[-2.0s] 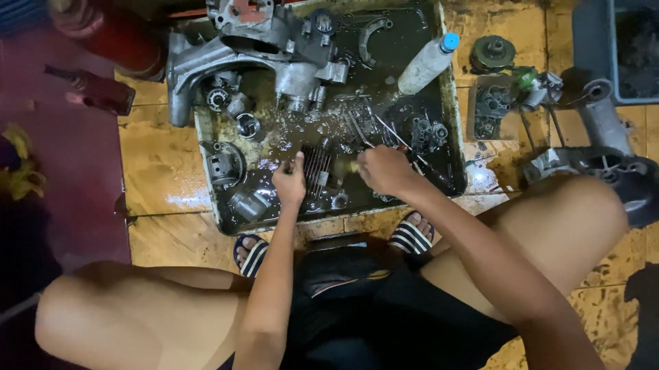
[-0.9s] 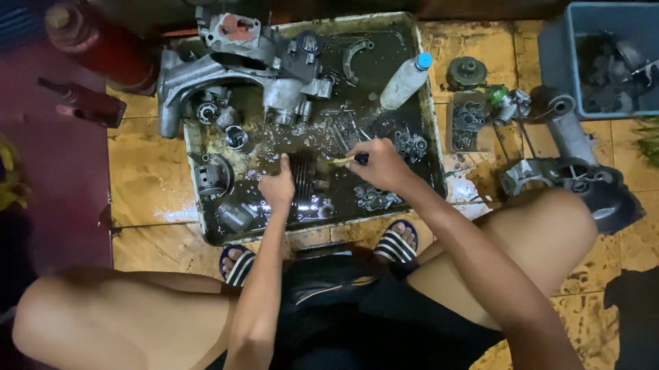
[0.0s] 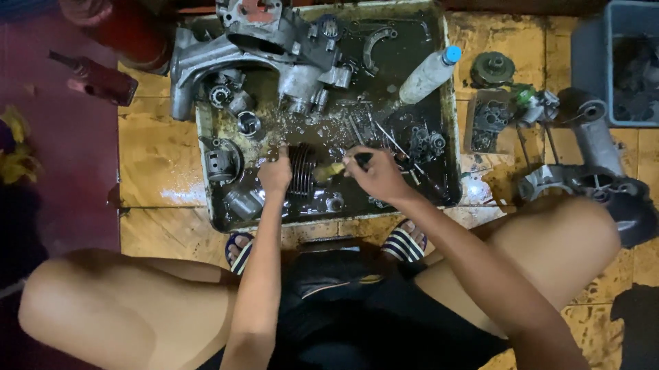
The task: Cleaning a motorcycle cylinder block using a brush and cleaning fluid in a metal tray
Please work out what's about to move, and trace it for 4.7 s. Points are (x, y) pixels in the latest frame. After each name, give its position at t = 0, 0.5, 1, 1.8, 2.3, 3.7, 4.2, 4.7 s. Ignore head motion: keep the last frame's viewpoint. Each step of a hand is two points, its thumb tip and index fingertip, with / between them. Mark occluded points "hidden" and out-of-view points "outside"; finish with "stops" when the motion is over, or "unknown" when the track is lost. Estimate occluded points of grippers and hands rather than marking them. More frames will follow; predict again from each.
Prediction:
right hand: (348, 161)/(344, 167) (352, 154)/(350, 158) (346, 171)/(340, 169) (351, 170)/(347, 169) (350, 170)/(346, 170) (347, 168)/(343, 167) (350, 167)/(345, 167) (352, 175)/(348, 173)

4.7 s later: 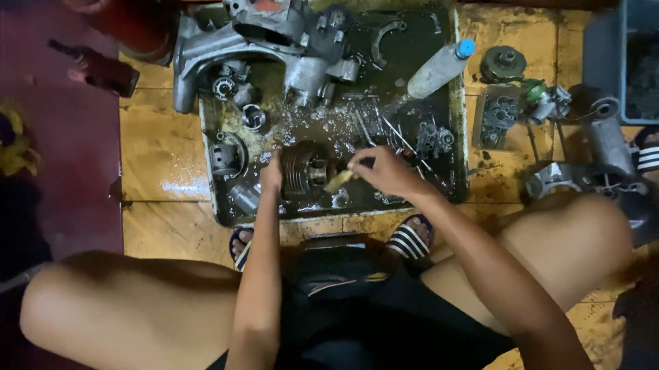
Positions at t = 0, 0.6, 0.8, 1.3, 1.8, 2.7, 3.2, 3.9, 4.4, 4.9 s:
dark finned cylinder block: (304, 171) (302, 170) (303, 172) (296, 166) (295, 158) (302, 166) (296, 161) (293, 158) (306, 169) (310, 167)
yellow brush with black-tipped handle: (349, 174) (351, 156) (346, 161) (344, 160) (347, 156) (337, 176) (341, 170) (343, 165) (352, 171) (346, 179)
left hand: (287, 144)/(281, 167) (277, 149)/(281, 167) (280, 144)/(277, 166) (268, 151)/(258, 173) (263, 148)/(264, 166) (286, 140)/(292, 165) (280, 134)/(285, 157) (274, 134)/(271, 152) (289, 152)/(293, 168) (293, 151)/(294, 166)
right hand: (356, 171)/(351, 169) (358, 156)/(350, 155) (353, 166)/(347, 159) (346, 166)/(336, 159) (347, 157)/(339, 155) (340, 188)/(337, 187) (351, 179)/(343, 176) (354, 180)/(350, 172) (355, 179)/(356, 177) (351, 190)/(351, 186)

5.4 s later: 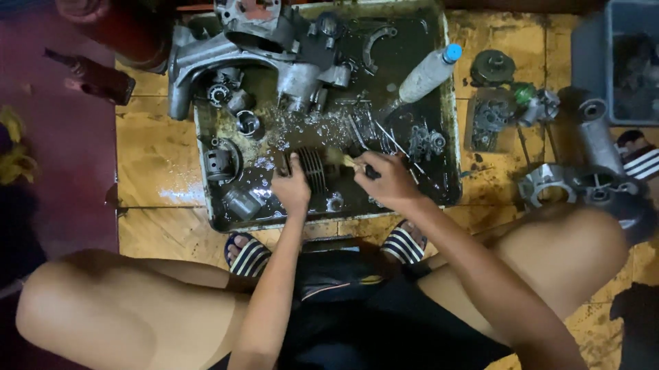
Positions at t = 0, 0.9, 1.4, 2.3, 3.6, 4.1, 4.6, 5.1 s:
yellow brush with black-tipped handle: (352, 163) (368, 168) (341, 193) (350, 187) (369, 157) (361, 177) (355, 164) (344, 176)
right hand: (357, 171)/(358, 171) (366, 175)/(371, 176) (346, 205)/(343, 204) (373, 195)/(361, 178) (382, 167)/(386, 176) (371, 181)/(371, 186) (369, 174)/(366, 181) (353, 185)/(350, 189)

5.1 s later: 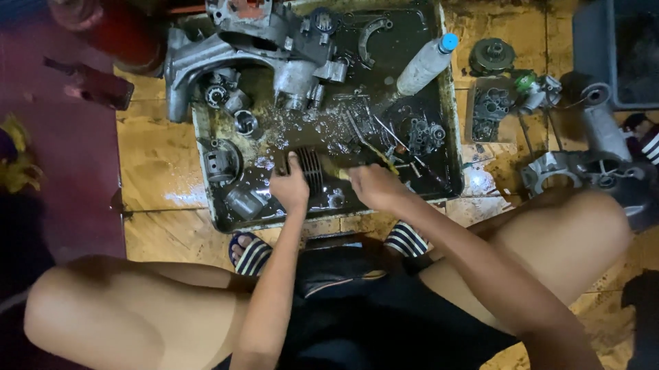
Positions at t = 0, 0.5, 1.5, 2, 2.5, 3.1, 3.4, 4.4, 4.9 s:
yellow brush with black-tipped handle: (345, 174) (347, 170) (347, 172) (345, 155) (346, 179) (342, 165) (340, 161) (333, 178) (319, 157)
left hand: (294, 156)/(294, 169) (292, 156)/(292, 170) (292, 156)/(292, 172) (293, 156)/(294, 173) (293, 158)/(293, 174) (293, 159)/(294, 172) (290, 159)/(287, 169) (303, 178)/(302, 187) (317, 188)/(307, 190)
right hand: (354, 183)/(352, 186) (359, 174)/(351, 171) (356, 177)/(356, 172) (355, 168)/(351, 160) (355, 185)/(348, 185) (352, 169)/(348, 170) (341, 165)/(337, 158) (334, 185)/(333, 184) (320, 161)/(315, 160)

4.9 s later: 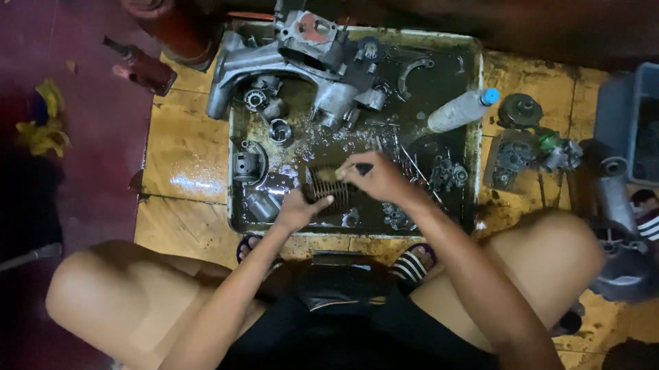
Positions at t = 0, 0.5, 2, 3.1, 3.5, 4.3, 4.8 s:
yellow brush with black-tipped handle: (344, 173) (347, 169) (368, 185) (378, 187) (378, 185) (357, 189) (383, 175)
left hand: (332, 201)/(319, 201) (335, 208)/(313, 200) (322, 221)/(315, 182) (328, 219)/(318, 182) (327, 219)/(314, 181) (326, 219)/(316, 181) (323, 221)/(318, 176)
right hand: (344, 177)/(340, 175) (350, 168)/(343, 168) (368, 186)/(367, 183) (376, 196)/(372, 196) (380, 188)/(374, 190) (359, 192)/(356, 187) (386, 174)/(381, 174)

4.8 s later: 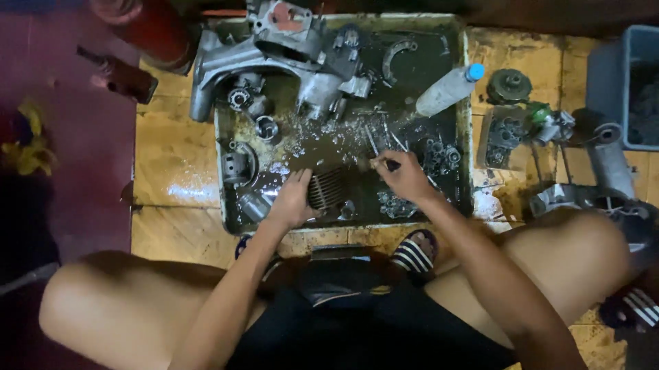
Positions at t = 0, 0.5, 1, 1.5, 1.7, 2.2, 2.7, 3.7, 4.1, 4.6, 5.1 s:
yellow brush with black-tipped handle: (376, 163) (357, 180) (372, 186) (347, 195) (349, 192) (356, 186) (364, 173) (359, 177) (366, 175) (364, 178) (368, 173)
left hand: (320, 216)/(311, 171) (306, 213)/(319, 175) (336, 209)/(301, 153) (337, 203)/(299, 158) (341, 203)/(295, 162) (317, 212)/(321, 154) (340, 205)/(302, 163) (323, 205)/(319, 163) (324, 207)/(317, 168) (323, 223)/(327, 186) (325, 221)/(325, 182)
right hand: (379, 163)/(374, 163) (363, 177)/(360, 175) (380, 191)/(373, 186) (355, 205)/(345, 201) (361, 204)/(349, 201) (362, 194)/(359, 190) (369, 183)/(364, 170) (365, 170)/(364, 173) (370, 169)/(371, 172) (365, 174)/(366, 175) (372, 173)/(372, 174)

